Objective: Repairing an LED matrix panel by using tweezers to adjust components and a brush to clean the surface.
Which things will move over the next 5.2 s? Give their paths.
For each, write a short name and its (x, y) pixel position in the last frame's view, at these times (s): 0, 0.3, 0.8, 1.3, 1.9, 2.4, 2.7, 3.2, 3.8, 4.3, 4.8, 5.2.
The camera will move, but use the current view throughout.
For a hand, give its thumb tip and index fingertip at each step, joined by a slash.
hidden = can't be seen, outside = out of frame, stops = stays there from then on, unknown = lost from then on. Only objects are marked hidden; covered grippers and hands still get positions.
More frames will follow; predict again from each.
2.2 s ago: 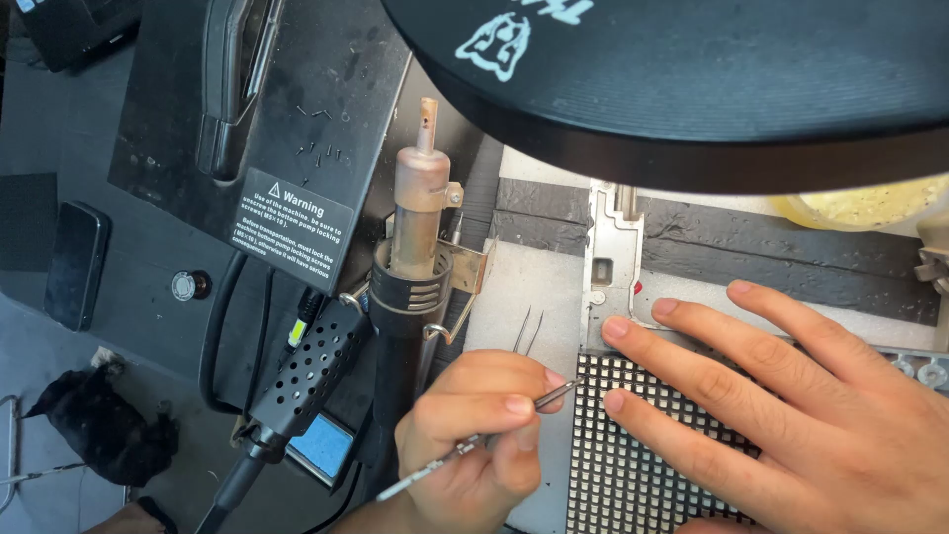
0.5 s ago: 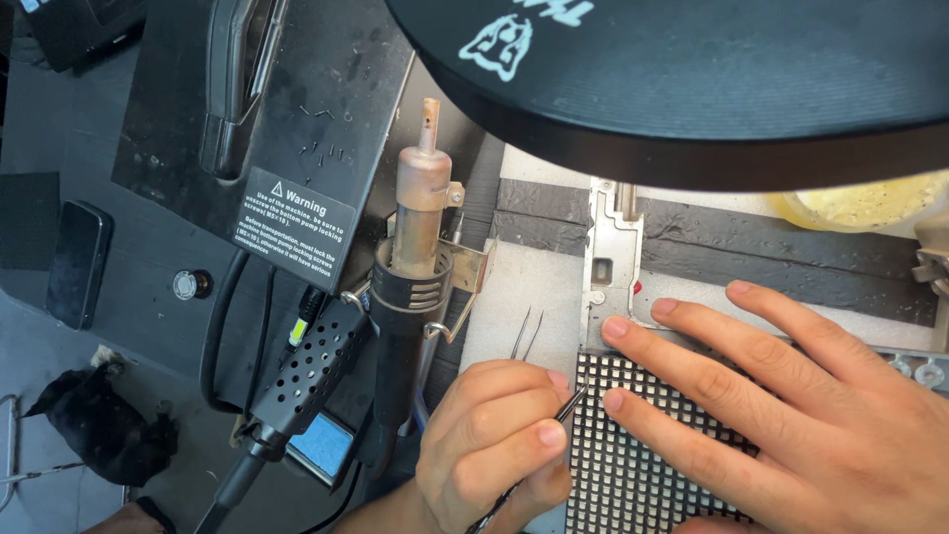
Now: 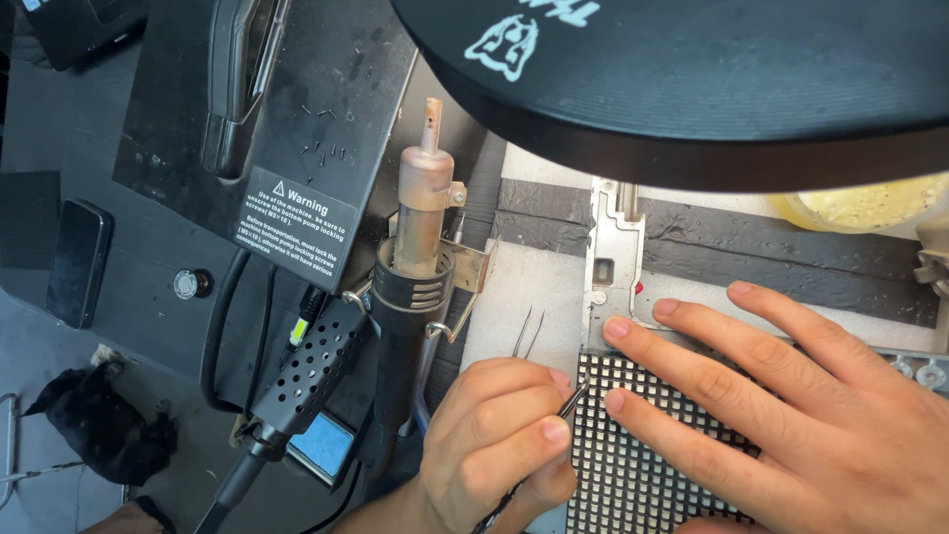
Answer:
black curved tweezers: (529, 464) (528, 469) (482, 438) (566, 355) stops
silver curved tweezers: (522, 349) (522, 349) (522, 349) (489, 386) (456, 478) (451, 402) (461, 418) (446, 437) (496, 438) (517, 424) (540, 426) (542, 424)
left hand: (566, 470)/(549, 433) (565, 481)/(548, 436) (491, 424)/(500, 400) (493, 394)/(496, 364) (466, 472)/(496, 479) (491, 406)/(539, 381) (509, 404)/(536, 369) (490, 418)/(466, 418) (518, 427)/(499, 455) (542, 441)/(531, 435) (564, 429)/(550, 433) (567, 427)/(549, 428)
right hand: outside/(615, 391) outside/(615, 390) outside/(603, 413) (650, 496)/(585, 412) (668, 483)/(589, 414) (637, 495)/(591, 388) (679, 489)/(621, 447) (640, 489)/(614, 429) (632, 460)/(593, 411) (624, 430)/(597, 402) (635, 429)/(602, 399) (637, 428)/(608, 396)

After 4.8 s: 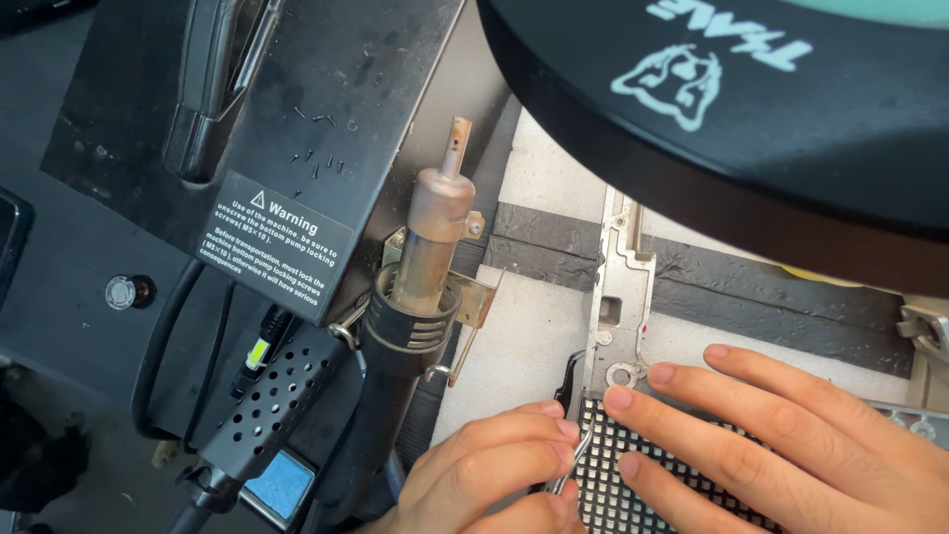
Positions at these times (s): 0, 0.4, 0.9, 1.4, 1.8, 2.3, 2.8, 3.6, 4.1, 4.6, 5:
silver curved tweezers: (559, 484) (561, 481) (566, 484) (574, 486) (576, 467) (570, 471) (568, 472) (571, 465) (573, 463) (573, 468) (582, 465)
left hand: (586, 487)/(570, 491) (587, 484)/(570, 487) (583, 485)/(573, 489) (583, 497)/(535, 500) (586, 469)/(580, 470) (567, 492)/(563, 466) (555, 496)/(552, 448) (568, 481)/(568, 460) (568, 481)/(560, 442) (561, 485)/(560, 443) (576, 482)/(565, 444)
right hand: (667, 492)/(628, 455) (667, 489)/(633, 451) (666, 490)/(639, 459) (667, 486)/(645, 458) (666, 483)/(637, 458) (658, 476)/(624, 448) (657, 463)/(642, 449) (655, 455)/(637, 446) (659, 459)/(643, 445) (667, 463)/(646, 446) (668, 459)/(652, 445)

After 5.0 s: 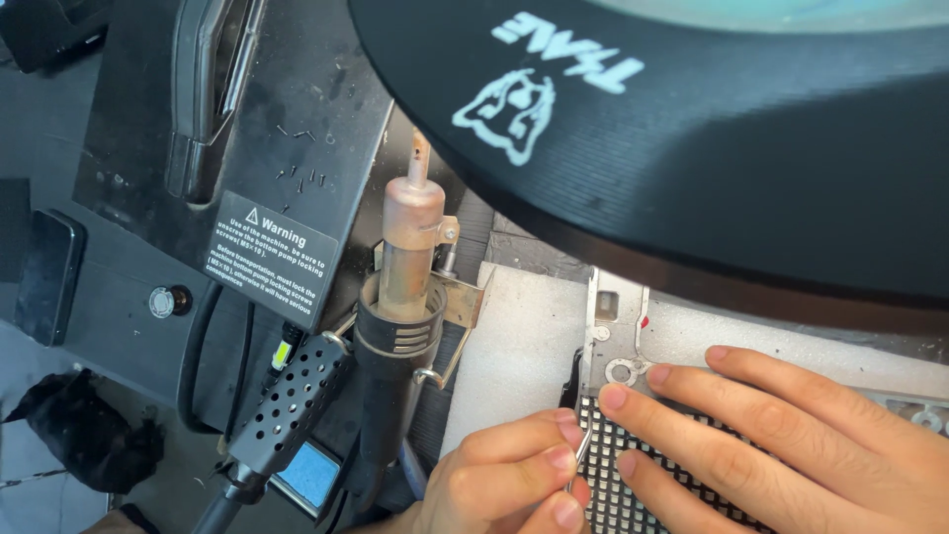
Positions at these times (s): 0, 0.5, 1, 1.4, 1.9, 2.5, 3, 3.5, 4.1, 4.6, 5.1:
right hand: (653, 476)/(638, 460) (659, 477)/(640, 453) (660, 481)/(646, 456) (663, 494)/(645, 459) (682, 503)/(648, 460) (682, 498)/(657, 462) (677, 499)/(652, 463) (680, 506)/(649, 467) (675, 502)/(649, 462) stops

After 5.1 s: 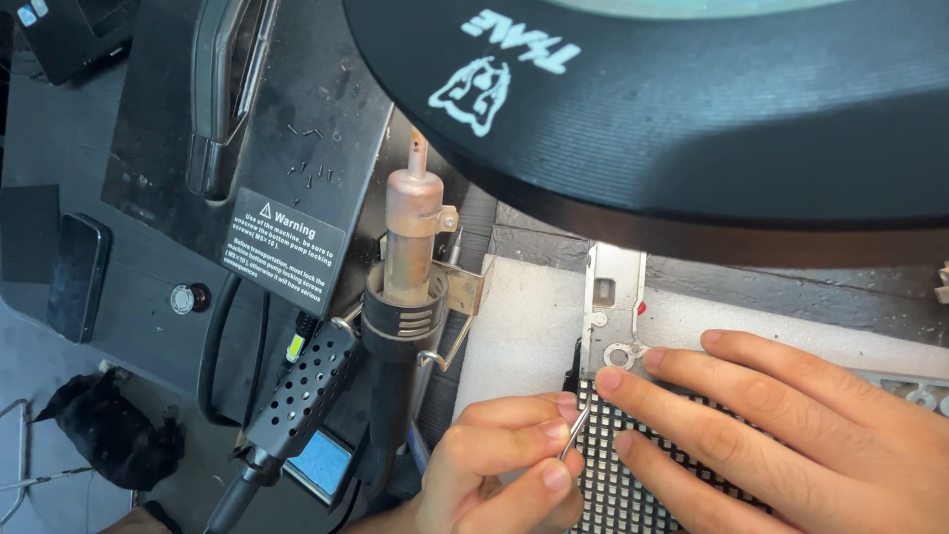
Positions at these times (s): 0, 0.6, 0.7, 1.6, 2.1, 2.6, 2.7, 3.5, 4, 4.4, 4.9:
left hand: (565, 466)/(552, 433) (561, 461)/(549, 441) (568, 464)/(552, 453) (566, 472)/(553, 439) (560, 479)/(549, 440) (562, 476)/(549, 440) (567, 471)/(551, 443) (561, 468)/(548, 433) stops

